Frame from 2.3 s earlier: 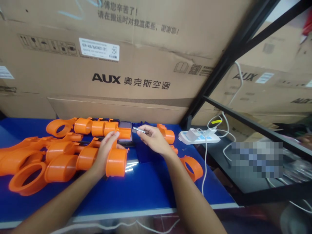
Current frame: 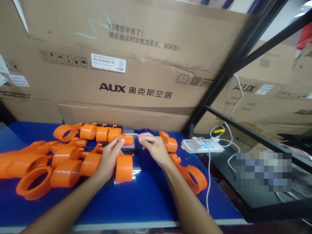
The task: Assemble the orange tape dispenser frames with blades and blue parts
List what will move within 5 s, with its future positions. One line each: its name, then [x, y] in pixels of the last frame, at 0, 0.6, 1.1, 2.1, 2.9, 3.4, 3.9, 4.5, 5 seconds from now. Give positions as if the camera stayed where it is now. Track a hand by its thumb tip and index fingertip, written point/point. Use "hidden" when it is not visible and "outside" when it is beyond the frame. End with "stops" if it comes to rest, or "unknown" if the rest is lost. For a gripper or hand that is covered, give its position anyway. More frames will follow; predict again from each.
orange tape dispenser frame: [124, 161] [121, 163] [121, 164] [124, 167] [123, 168] [120, 170] [121, 172] stops
metal blade: [131, 135] [128, 136] [127, 136] [127, 137] [127, 139] [127, 140] [129, 141] stops
right hand: [139, 138]/[137, 143] [138, 139]/[136, 143] [133, 155]/[133, 150] [134, 144]/[131, 138] [134, 145]/[130, 138] [149, 131]/[146, 128] [141, 139]/[146, 131] [141, 142]/[141, 139] [138, 144]/[138, 141]

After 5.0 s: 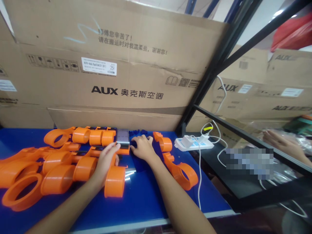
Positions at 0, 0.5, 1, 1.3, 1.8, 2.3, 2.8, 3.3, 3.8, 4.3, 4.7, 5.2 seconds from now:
orange tape dispenser frame: [116, 174] [115, 173] [119, 169] [120, 168] [119, 167] [118, 168] [116, 167] [118, 167] [119, 168] [118, 168] [118, 182] [122, 174]
black plastic roller: [125, 146] [124, 146] [121, 142] [122, 142] [121, 141] [120, 142] [119, 143] [120, 143] [120, 143] [119, 143] hidden hidden
small blue end cap: hidden hidden [129, 139] [130, 139] [129, 139] [129, 141] [127, 142] [128, 143] [127, 143] [127, 143] [131, 154] [127, 150]
left hand: [120, 143]/[118, 147] [119, 143]/[117, 149] [118, 141]/[118, 142] [120, 141]/[119, 144] [116, 139]/[119, 143] [123, 144]/[121, 139] [123, 146]/[121, 137] [124, 145]/[123, 141] [123, 145]/[122, 142] [124, 145]/[123, 141] [129, 153]/[125, 141] [131, 154]/[130, 144]
right hand: [132, 145]/[132, 142] [137, 139]/[136, 141] [133, 138]/[131, 140] [134, 138]/[132, 140] [131, 141]/[131, 141] [128, 143]/[129, 143] [129, 149]/[125, 137] [129, 151]/[128, 137] [132, 154]/[128, 137] [130, 152]/[127, 138] [134, 145]/[126, 140] [130, 146]/[130, 139]

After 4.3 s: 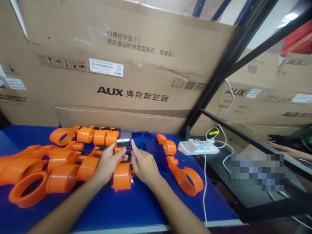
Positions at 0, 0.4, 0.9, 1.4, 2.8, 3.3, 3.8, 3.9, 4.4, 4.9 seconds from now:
orange tape dispenser frame: [122, 170] [122, 184] [126, 176] [125, 177] [126, 168] [127, 162] [129, 160] [132, 158] [133, 159] [133, 157]
small blue end cap: [131, 145] [135, 156] [132, 152] [131, 151] [121, 144] [116, 141] [118, 143] stops
blue plastic plate: hidden hidden hidden hidden [150, 145] [137, 147] [141, 146] [139, 145] stops
left hand: [128, 147]/[127, 143] [134, 155]/[129, 143] [136, 157]/[135, 146] [134, 153]/[135, 145] [122, 142]/[129, 145] [118, 140]/[126, 139] [119, 142]/[121, 139] [120, 142]/[121, 139] [121, 143]/[121, 140] [119, 144]/[120, 137]
right hand: [134, 154]/[131, 139] [139, 148]/[130, 142] [135, 148]/[135, 141] [134, 147]/[134, 141] [158, 143]/[156, 139] [134, 148]/[131, 140] [139, 146]/[135, 136] [138, 148]/[135, 138] [134, 151]/[132, 141] [134, 152]/[132, 139]

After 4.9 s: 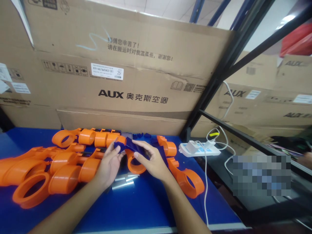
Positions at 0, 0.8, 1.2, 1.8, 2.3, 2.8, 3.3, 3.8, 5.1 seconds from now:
orange tape dispenser frame: [133, 158] [125, 144] [125, 144] [126, 145] [121, 147] [130, 157] [130, 160] [137, 150] [132, 143]
blue plastic plate: [137, 148] [131, 155] [130, 154] [131, 155] [131, 153] [136, 148] [133, 149] [136, 139] hidden
left hand: [119, 145]/[120, 138] [124, 148]/[117, 140] [123, 147]/[115, 141] [124, 148]/[116, 142] [121, 146]/[118, 139] [119, 145]/[117, 137] [115, 141]/[118, 142] [129, 151]/[127, 137] [66, 170]/[70, 154]
right hand: [134, 153]/[132, 140] [133, 158]/[130, 144] [132, 159]/[130, 143] [135, 158]/[134, 144] [130, 161]/[132, 141] [133, 153]/[134, 141] [132, 158]/[130, 143] [144, 142]/[136, 155] [145, 141]/[142, 148]

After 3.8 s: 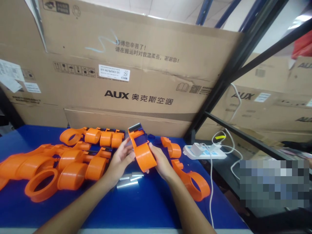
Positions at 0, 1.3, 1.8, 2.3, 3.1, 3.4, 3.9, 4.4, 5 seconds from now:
orange tape dispenser frame: [142, 151] [137, 144] [133, 151] [135, 151] [123, 156] [105, 163] [82, 162] [92, 169] [84, 176]
orange tape dispenser frame: [44, 183] hidden [49, 173] [49, 171] [32, 174] [34, 169] [33, 171] [21, 168] [46, 163]
left hand: [135, 151]/[132, 137] [75, 167]/[78, 151] [54, 160]/[51, 154] [56, 157]/[57, 154] [34, 158]/[37, 159] [34, 154]/[37, 154] [35, 155]/[34, 160] [14, 153]/[15, 150] [35, 150]/[40, 151]
right hand: [149, 142]/[142, 156] [151, 142]/[147, 148] [147, 144]/[146, 152] [148, 143]/[147, 151] [131, 152]/[135, 163] [107, 165]/[117, 176] [84, 171]/[92, 175] [95, 174]/[103, 184] [90, 182]/[90, 189]

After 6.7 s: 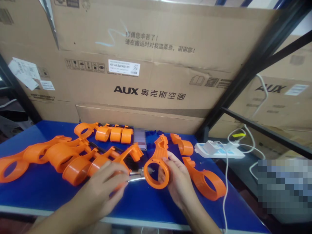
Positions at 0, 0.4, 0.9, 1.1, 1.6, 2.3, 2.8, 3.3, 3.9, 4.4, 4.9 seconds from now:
orange tape dispenser frame: [119, 164] [113, 165] [110, 160] [111, 159] [115, 170] stops
orange tape dispenser frame: [158, 164] [157, 163] [154, 162] [151, 160] [146, 147] [126, 148] [127, 150] [130, 152] [134, 156] [137, 165] hidden
metal blade: hidden hidden hidden hidden hidden hidden [144, 169] [144, 168] [151, 138] [154, 137] [155, 137]
left hand: [122, 181]/[129, 179] [115, 169]/[119, 164] [116, 162]/[115, 156] [120, 162]/[115, 155] [140, 134]/[142, 132] [131, 124]/[132, 135] [131, 127]/[131, 131] [133, 129]/[133, 133] [136, 132]/[134, 133] [140, 137]/[138, 136] unknown
right hand: [162, 156]/[159, 151] [162, 155]/[158, 149] [159, 153]/[156, 147] [157, 151]/[154, 147] [145, 139]/[144, 141] [146, 159]/[144, 158] [148, 169]/[148, 167] [147, 168]/[146, 167] [155, 139]/[154, 143] [157, 138]/[154, 134] [155, 139]/[152, 135]

